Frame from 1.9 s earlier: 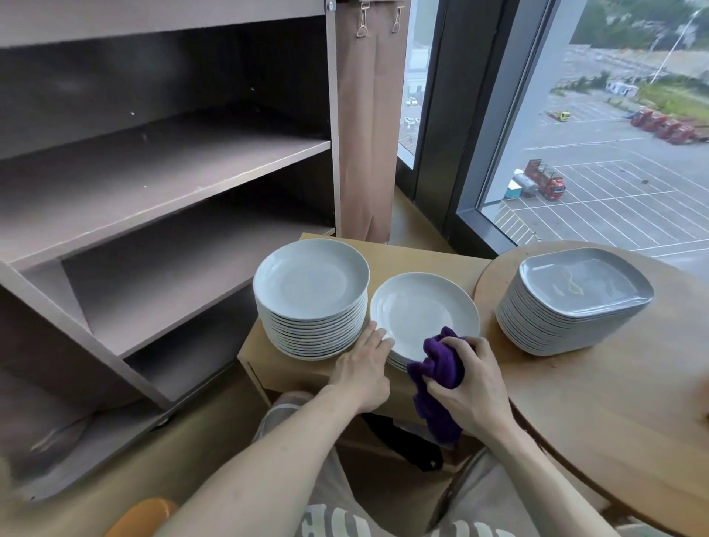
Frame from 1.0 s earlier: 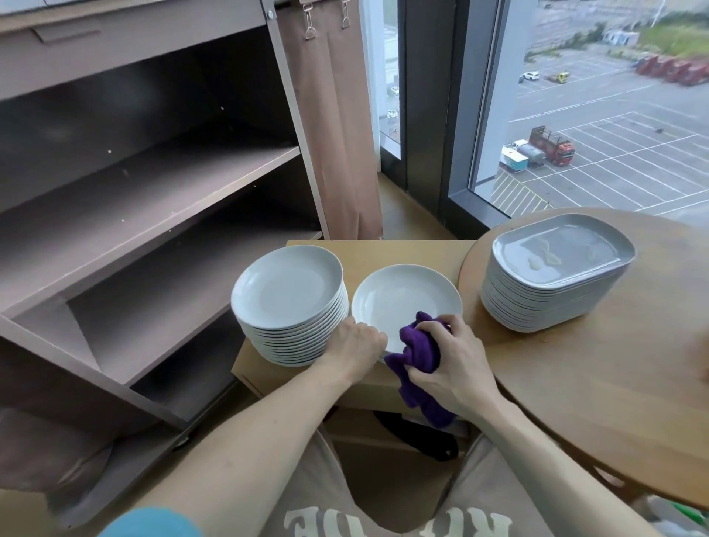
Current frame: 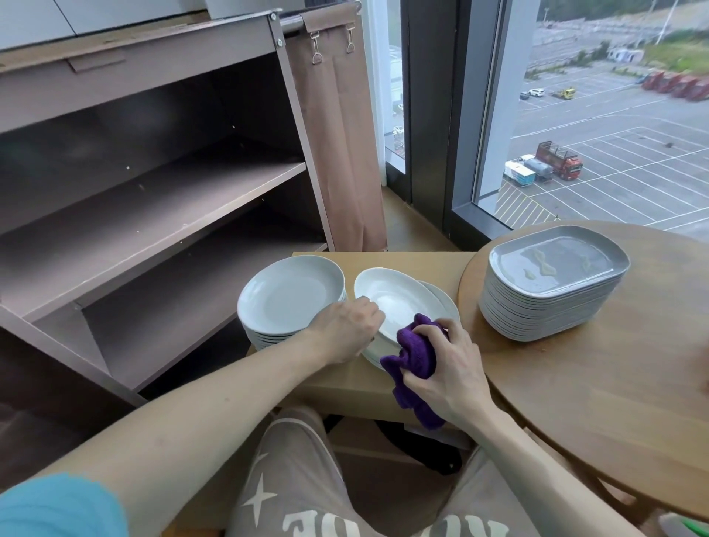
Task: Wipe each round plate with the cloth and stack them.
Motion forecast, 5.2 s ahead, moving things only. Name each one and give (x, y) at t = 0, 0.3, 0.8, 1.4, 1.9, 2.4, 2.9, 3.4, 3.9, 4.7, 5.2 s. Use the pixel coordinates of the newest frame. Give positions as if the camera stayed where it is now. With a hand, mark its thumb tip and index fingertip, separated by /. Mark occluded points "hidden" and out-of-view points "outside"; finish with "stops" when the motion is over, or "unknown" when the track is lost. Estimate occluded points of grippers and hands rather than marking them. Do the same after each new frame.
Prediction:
purple cloth: (415, 365) (419, 359) (417, 363) (407, 374) (411, 373) (431, 371) (424, 349) (415, 347) (406, 317) (430, 345) (420, 369)
round white plate: (401, 306) (395, 293) (355, 261) (296, 282) (290, 291) stops
left hand: (366, 324)/(367, 324) (354, 290)/(354, 313) (332, 289)/(336, 307) (286, 321)/(288, 320) (309, 324)/(291, 327) (363, 374)/(372, 348) (359, 380)/(375, 347) (358, 384)/(371, 340) (364, 390)/(375, 339) (368, 372)/(376, 349) (372, 372)/(372, 351)
right hand: (396, 368)/(412, 336) (402, 365)/(418, 331) (399, 367)/(415, 331) (391, 379)/(405, 340) (397, 379)/(408, 342) (413, 369)/(432, 338) (410, 347)/(418, 318) (382, 342)/(393, 318) (373, 308)/(399, 289) (408, 346)/(425, 319) (398, 356)/(421, 335)

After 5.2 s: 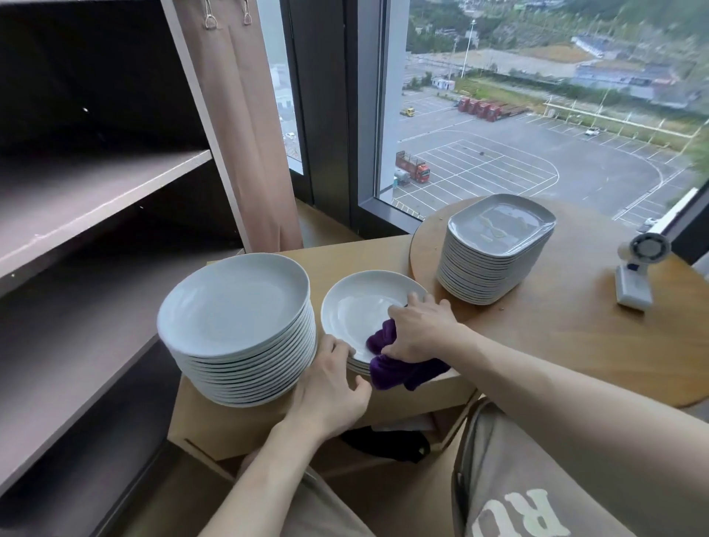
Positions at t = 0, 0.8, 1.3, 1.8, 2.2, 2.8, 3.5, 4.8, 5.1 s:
purple cloth: (404, 357) (379, 309) (413, 306) (419, 348) (393, 350) (374, 312) (412, 359) (389, 314) (413, 343)
left hand: (365, 373)/(356, 351) (351, 366)/(348, 358) (349, 371)/(346, 356) (362, 359)/(343, 339) (352, 355)/(334, 338) (338, 376)/(339, 340) (345, 374)/(337, 342) (336, 377)/(332, 344) (350, 362)/(332, 338)
right hand: (381, 348)/(394, 322) (342, 302)/(356, 275) (396, 304)/(389, 287) (395, 349)/(382, 331) (372, 349)/(355, 337) (347, 307)/(352, 286) (382, 339)/(382, 334) (367, 301)/(374, 285) (387, 324)/(393, 312)

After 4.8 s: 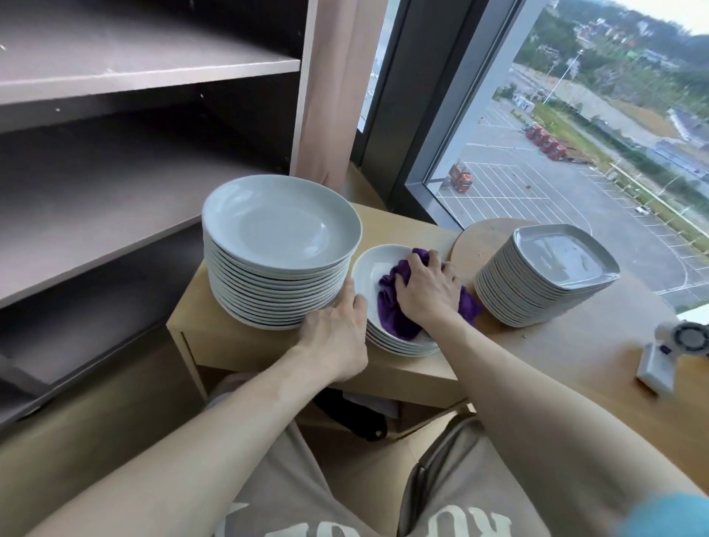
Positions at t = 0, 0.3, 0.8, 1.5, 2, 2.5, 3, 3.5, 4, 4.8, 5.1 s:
purple cloth: (414, 297) (429, 333) (409, 347) (400, 295) (423, 320) (424, 352) (444, 357) (436, 360) (441, 358) (464, 341) (452, 346)
round white plate: (407, 295) (407, 295) (407, 295) (407, 295) (407, 295) (407, 295) (407, 295) (410, 295) (409, 293) (403, 214) (331, 177)
left hand: (348, 334)/(354, 302) (367, 325)/(356, 296) (363, 325)/(358, 291) (355, 320)/(358, 294) (350, 323)/(357, 295) (354, 332)/(363, 306) (380, 333)/(387, 325) (372, 330)/(382, 327) (376, 329)/(378, 319) (385, 247)/(382, 240) (328, 221)/(309, 205)
right hand: (399, 275)/(410, 264) (412, 305)/(420, 296) (397, 322)/(392, 315) (368, 278)/(379, 257) (391, 304)/(411, 283) (412, 341)/(411, 323) (435, 345)/(437, 326) (422, 350)/(421, 332) (430, 346)/(430, 328) (459, 324)/(461, 306) (446, 335)/(449, 312)

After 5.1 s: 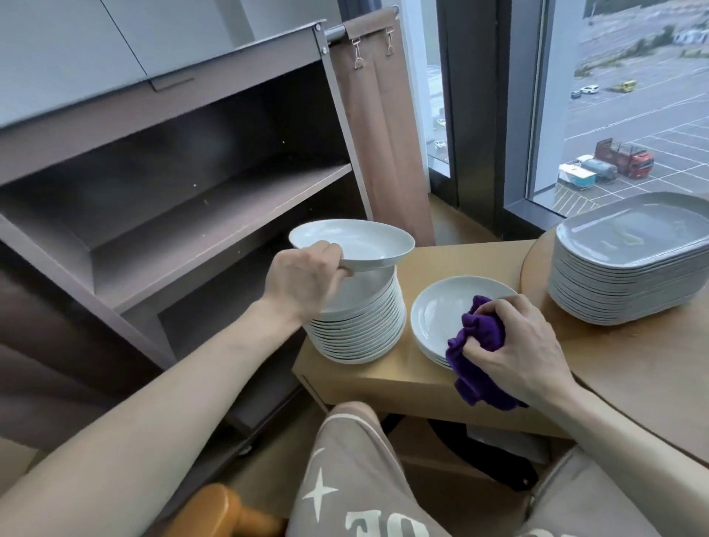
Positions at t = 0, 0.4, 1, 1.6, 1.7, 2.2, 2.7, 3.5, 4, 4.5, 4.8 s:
purple cloth: (480, 350) (480, 359) (480, 357) (489, 353) (490, 351) (492, 364) (469, 349) (502, 334) (484, 369) (460, 334) (468, 319)
round white plate: (352, 242) (335, 273) stops
left hand: (345, 273)/(326, 267) (336, 296)/(317, 300) (343, 316)/(338, 310) (351, 316)/(338, 293) (370, 329)/(365, 304) (418, 374)/(425, 330) (414, 369)/(425, 329) (409, 367)/(422, 328) (409, 374)/(421, 334) (412, 363)/(409, 307) (409, 365)/(422, 328)
right hand: (464, 340)/(475, 320) (460, 352)/(469, 330) (467, 347)/(475, 329) (478, 339)/(486, 321) (476, 344)/(485, 322) (472, 342)/(470, 329) (437, 339)/(441, 318) (475, 323)/(486, 305) (452, 347)/(467, 332) (420, 320)/(441, 301) (432, 308)/(450, 289)

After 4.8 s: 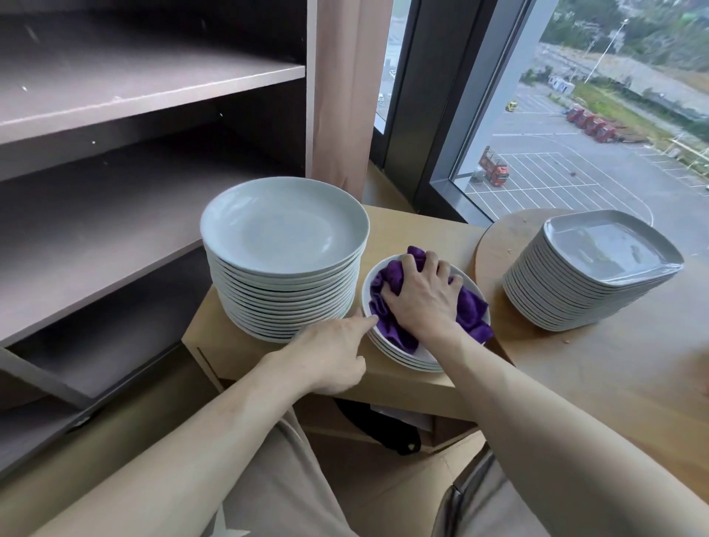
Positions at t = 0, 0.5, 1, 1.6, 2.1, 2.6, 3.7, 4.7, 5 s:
purple cloth: (421, 302) (442, 319) (437, 361) (411, 307) (421, 291) (444, 338) (417, 296) (421, 356) (413, 330)
left hand: (361, 354)/(379, 308) (354, 348)/(379, 308) (361, 349)/(375, 309) (368, 345)/(368, 296) (362, 346)/(371, 308) (357, 346)/(375, 305) (366, 345)/(379, 305) (370, 351)/(369, 285) (373, 349)/(371, 279)
right hand: (385, 283)/(406, 265) (417, 307)/(434, 284) (408, 337)/(431, 323) (373, 297)/(397, 277) (393, 274)/(407, 256) (420, 313)/(438, 297) (388, 273)/(407, 263) (394, 328)/(419, 306) (374, 292)/(400, 281)

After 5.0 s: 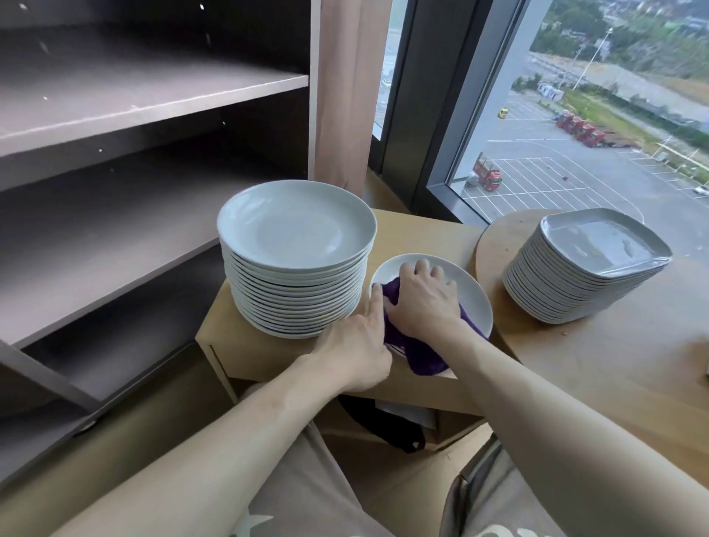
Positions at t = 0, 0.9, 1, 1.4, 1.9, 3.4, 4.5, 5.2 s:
purple cloth: (419, 326) (434, 319) (431, 326) (439, 352) (458, 369) (462, 366) (466, 344) (461, 355)
round white plate: (431, 301) (431, 301) (431, 301) (431, 301) (431, 301) (440, 308) (473, 227) (354, 203)
left hand: (382, 342)/(378, 276) (378, 342)/(381, 329) (380, 343)/(383, 326) (375, 343)/(384, 317) (384, 353)/(402, 332) (397, 331)/(383, 334) (419, 208)/(411, 239) (302, 251)/(319, 248)
right hand: (380, 289)/(404, 279) (414, 306)/(434, 286) (412, 319)/(431, 292) (423, 343)/(433, 316) (449, 370)/(455, 323) (446, 369)/(459, 322) (452, 345)/(475, 299) (446, 355)/(468, 308)

